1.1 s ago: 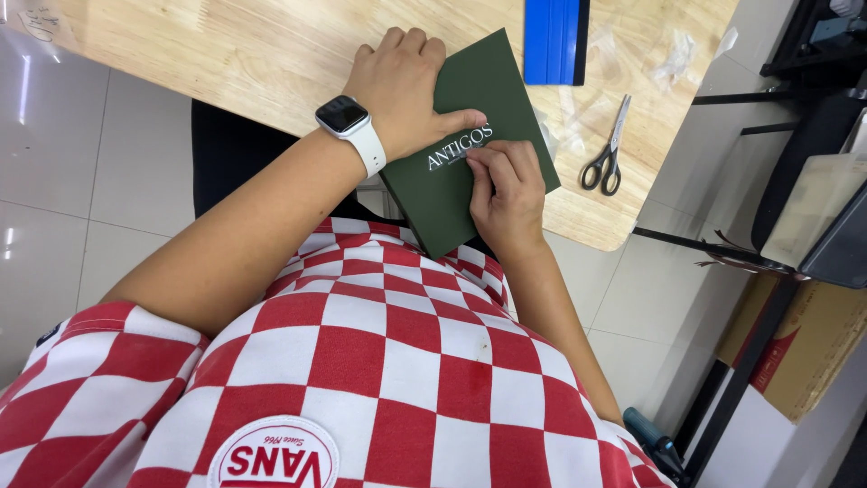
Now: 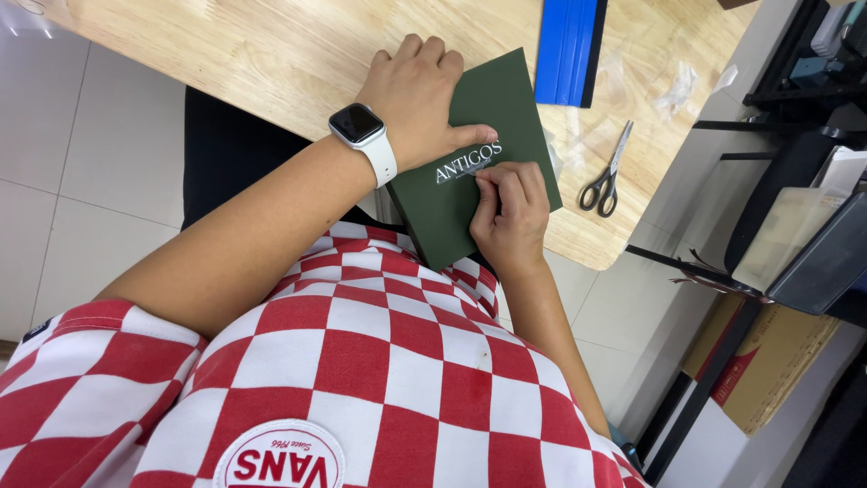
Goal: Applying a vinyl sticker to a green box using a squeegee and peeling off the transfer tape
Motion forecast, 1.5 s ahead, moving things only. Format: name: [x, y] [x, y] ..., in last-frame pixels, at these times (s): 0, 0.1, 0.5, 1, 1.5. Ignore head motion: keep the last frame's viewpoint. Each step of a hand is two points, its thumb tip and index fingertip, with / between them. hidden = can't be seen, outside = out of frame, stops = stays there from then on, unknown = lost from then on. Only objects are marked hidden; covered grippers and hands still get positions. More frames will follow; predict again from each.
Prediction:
left hand: [500, 133]/[450, 72] [500, 133]/[449, 73] [502, 134]/[449, 72] [492, 114]/[452, 68] [493, 115]/[451, 69]
right hand: [491, 174]/[482, 178] [491, 175]/[482, 178] [485, 177]/[493, 171] [467, 167]/[457, 164] [470, 165]/[459, 169]

